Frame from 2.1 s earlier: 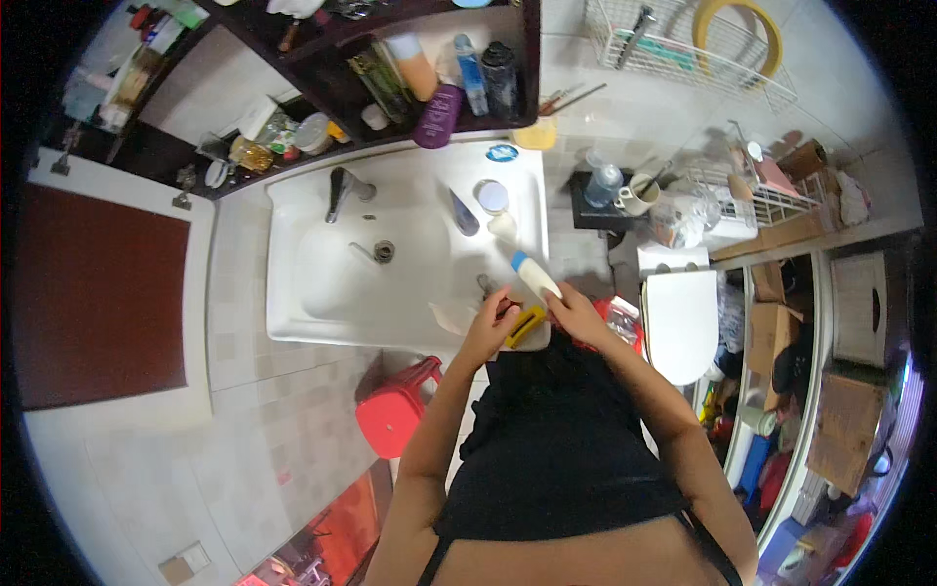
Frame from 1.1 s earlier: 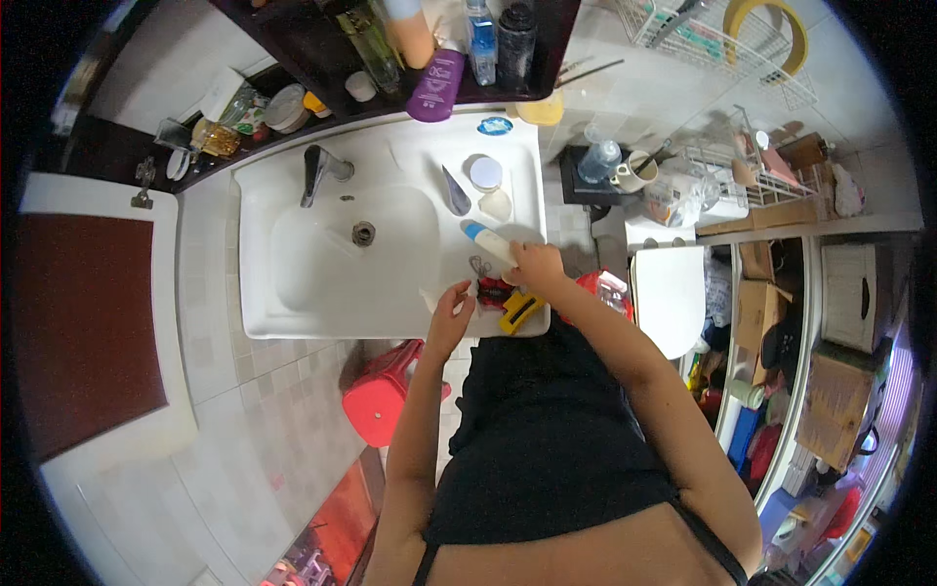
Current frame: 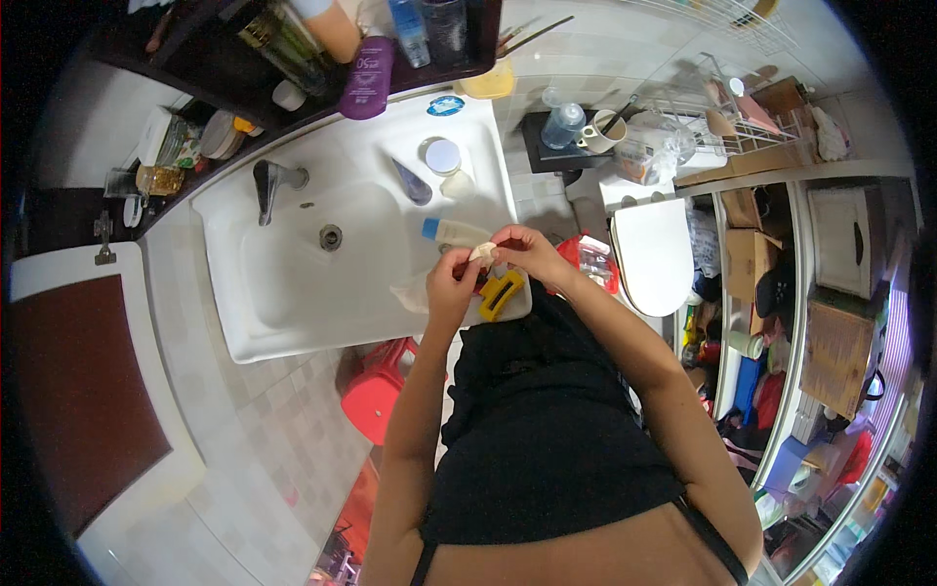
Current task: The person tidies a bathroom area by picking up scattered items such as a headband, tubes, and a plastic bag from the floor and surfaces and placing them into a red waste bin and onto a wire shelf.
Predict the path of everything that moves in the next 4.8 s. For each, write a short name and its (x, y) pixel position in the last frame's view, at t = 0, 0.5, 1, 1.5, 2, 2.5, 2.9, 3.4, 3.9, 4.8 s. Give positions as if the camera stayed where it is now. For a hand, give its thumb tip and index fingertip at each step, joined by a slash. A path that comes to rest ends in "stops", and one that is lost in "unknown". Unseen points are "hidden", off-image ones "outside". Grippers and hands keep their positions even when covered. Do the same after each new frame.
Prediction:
small crumpled paper scrap: (483, 253) (611, 288) (594, 289) hidden hidden hidden hidden hidden hidden hidden
red and black headband: (482, 278) (472, 273) (458, 278) (463, 278) (426, 266) (508, 252) (651, 86) (637, 26) outside outside
yellow hair clip: (501, 294) (501, 294) (501, 294) (501, 294) (501, 294) (501, 294) (501, 294) (501, 294) (479, 277) outside
left hand: (481, 261)/(475, 252) (462, 281)/(458, 268) (450, 300)/(446, 278) (455, 291)/(450, 265) (433, 274)/(420, 262) (488, 262)/(488, 251) (481, 271)/(491, 273) (441, 282)/(433, 263) (448, 284)/(445, 268) (487, 284)/(482, 272)
right hand: (495, 254)/(491, 249) (612, 286)/(613, 285) (594, 286)/(599, 291) (598, 292)/(597, 292) (592, 301)/(590, 301) (509, 261)/(503, 237) (662, 115)/(667, 89) (590, 110)/(589, 100) (507, 278)/(491, 253) (538, 265)/(520, 241)

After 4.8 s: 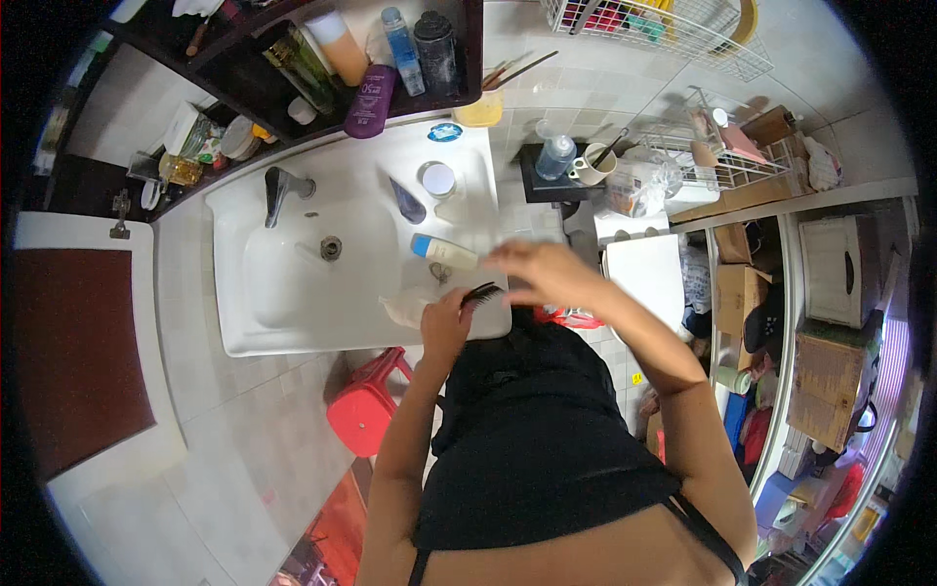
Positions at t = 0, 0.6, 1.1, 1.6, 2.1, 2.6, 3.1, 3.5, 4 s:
black hair clip: (480, 294) (557, 126) outside stops
small translucent plastic cup: (452, 209) (452, 209) (446, 210) (436, 222) (540, 252) (595, 333) (594, 315) hidden hidden
left hand: (468, 305)/(465, 293) (471, 315)/(470, 305) (454, 344)/(450, 336) (447, 340)/(447, 335) (467, 332)/(469, 327) (493, 315)/(495, 309) (498, 325)/(499, 320) (506, 329)/(506, 322) (482, 328)/(483, 320)
right hand: (510, 285)/(495, 262) (729, 3)/outside (453, 229)/(445, 207) (446, 237)/(438, 223) (534, 269)/(558, 243) (583, 334)/(601, 327) (582, 321)/(607, 308) (585, 326)/(594, 321) (569, 278)/(571, 275)

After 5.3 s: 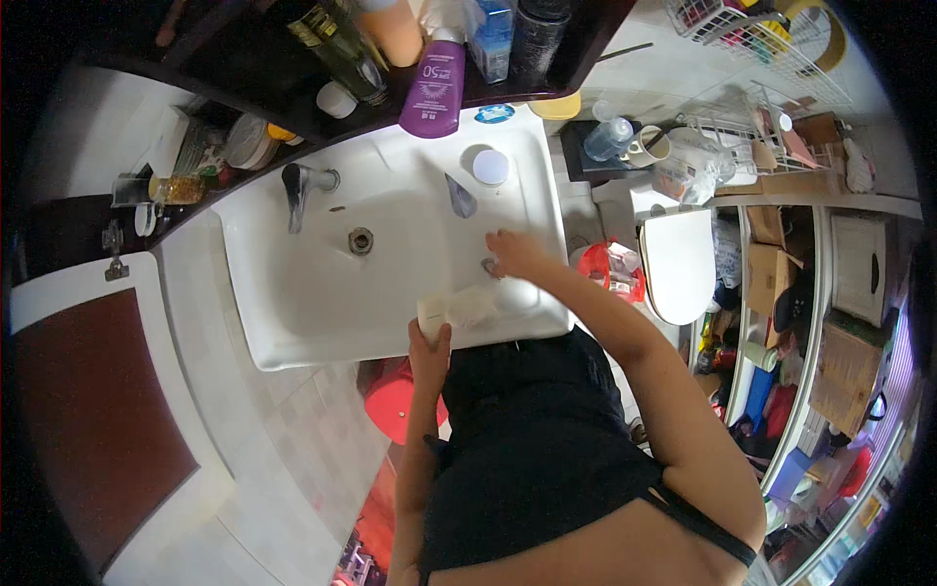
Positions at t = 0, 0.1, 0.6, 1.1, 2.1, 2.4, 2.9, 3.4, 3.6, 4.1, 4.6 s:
cream tube with blue cap: (430, 316) (432, 315) (461, 298) (458, 255) (486, 252) stops
metal eyelash curler: (490, 267) (494, 264) (528, 249) (520, 256) stops
crumpled white wipe: (470, 306) (470, 306) (470, 306) (492, 292) (503, 288) stops
slim white bottle: (338, 248) (338, 248) (338, 248) (338, 248) (338, 248) (338, 248) (338, 248) (351, 279) (316, 318) (339, 308) (366, 302)
left hand: (449, 324)/(430, 318) (448, 322)/(430, 316) (459, 285)/(460, 285) (471, 258)/(459, 247) (464, 305)/(423, 290) (415, 312)/(388, 304) (359, 356)/(340, 342) (337, 372)/(322, 360) (317, 338)/(306, 324) (338, 288)/(335, 275) (343, 287)/(337, 275)
right hand: (496, 257)/(498, 246) (499, 265)/(501, 257) (526, 258)/(528, 253) (515, 309)/(504, 280) (530, 309)/(523, 282) (496, 324)/(488, 309) (375, 292)/(365, 268) (364, 293)/(356, 279) (347, 330)/(336, 317) (361, 323)/(352, 294) (376, 304)/(369, 278)

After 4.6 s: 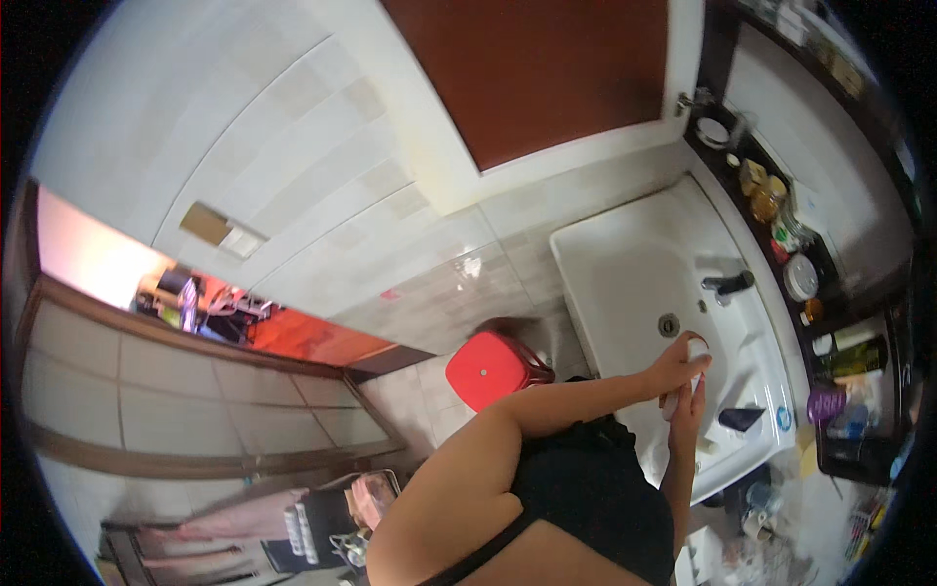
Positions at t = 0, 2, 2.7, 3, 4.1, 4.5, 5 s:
slim white bottle: (688, 372) (705, 412) (692, 421) (753, 473) (724, 459) stops
purple sunscreen bottle: (826, 404) (826, 404) (826, 404) (826, 404) (826, 404) (831, 405) (824, 437)
left hand: (708, 358)/(705, 344) (712, 354)/(717, 378) (701, 409)/(705, 408) (682, 383)/(684, 382) (670, 345)/(671, 349) (672, 350)/(673, 355) (701, 364)/(706, 367)
right hand: (686, 380)/(692, 365) (684, 425)/(713, 409) (672, 430)/(688, 423) (741, 464)/(757, 470) (742, 473)/(759, 481) (796, 422)/(827, 412) (804, 461)/(795, 457)

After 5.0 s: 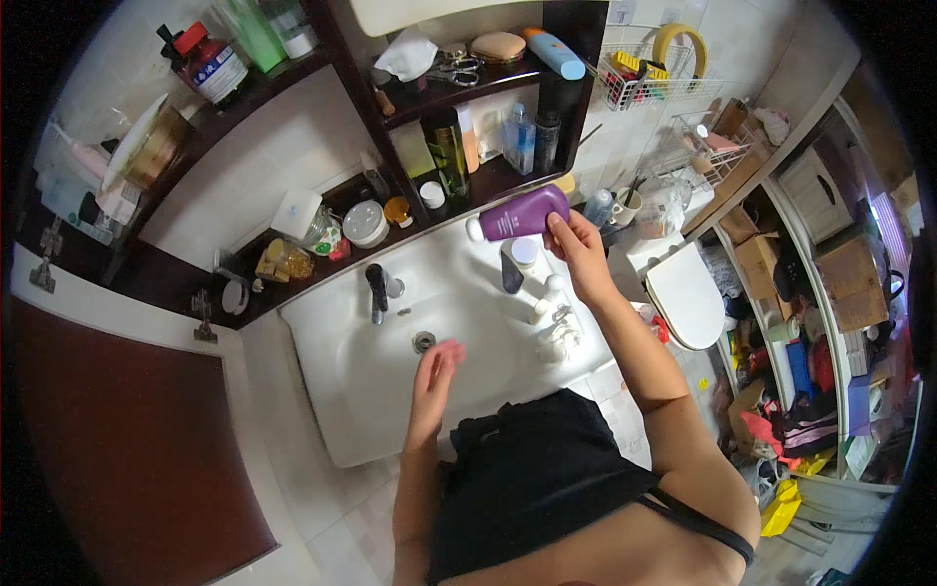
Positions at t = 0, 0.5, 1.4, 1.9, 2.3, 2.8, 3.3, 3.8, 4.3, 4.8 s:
purple sunscreen bottle: (521, 215) (536, 330) (553, 273) stops
tall green bottle: (447, 154) (447, 154) (447, 154) (447, 154) (453, 155) (501, 216) (485, 293) (467, 365) (463, 372) (513, 335)
small white jar: (432, 193) (432, 193) (432, 193) (432, 193) (432, 193) (432, 193) (432, 193) (432, 193) (492, 273) hidden
left hand: (446, 355)/(452, 342) (501, 350)/(498, 334) (498, 397)/(496, 381) (491, 391)/(490, 375) (478, 391)/(478, 375) (471, 355)/(473, 335) (491, 333)/(455, 289) (482, 378)/(464, 351) (480, 380)/(463, 357) (522, 349)/(511, 325)
right hand: (552, 218)/(547, 230) (560, 322)/(550, 333) (560, 273)/(561, 281) (510, 210)/(514, 193) (450, 192)/(473, 164) (498, 244)/(490, 246) (494, 339)/(495, 306) (457, 225)/(449, 197) (505, 285)/(495, 262) (545, 360)/(543, 345)

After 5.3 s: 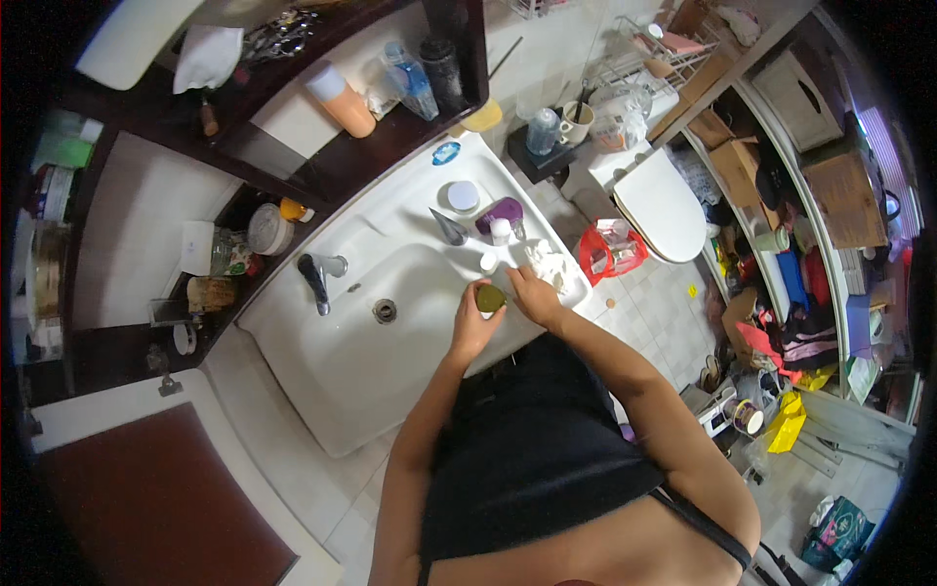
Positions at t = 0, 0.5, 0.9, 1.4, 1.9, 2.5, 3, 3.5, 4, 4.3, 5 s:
cream tube with blue cap: (488, 262) (488, 262) (488, 262) (488, 262) (488, 262) (488, 262) (488, 262) (488, 262) (488, 262) (504, 266) (517, 286)
peach bottle with white cap: (341, 101) (341, 101) (352, 98) (381, 191) (424, 282) (454, 268) (472, 259) stops
clear blue bottle: (410, 81) (410, 81) (410, 81) (410, 81) (410, 81) (410, 81) (410, 81) (380, 105) (417, 361) (426, 361) (524, 309)
left hand: (503, 308)/(485, 282) (507, 314)/(478, 277) (465, 346)/(441, 320) (405, 322)/(386, 296) (437, 302)/(417, 278) (441, 336)/(420, 314) (437, 358)/(421, 339) (435, 360)/(415, 338) (432, 365)/(416, 348) (441, 368)/(428, 355) (487, 363)/(466, 323)
right hand: (516, 298)/(510, 273) (461, 204)/(466, 190) (337, 100)/(364, 61) (389, 165)/(398, 147) (430, 293)/(408, 260) (472, 256)/(453, 240) (427, 157)/(425, 128) (401, 112)/(380, 62) (433, 367)/(403, 328) (498, 279)/(496, 262) (534, 328)/(529, 302)

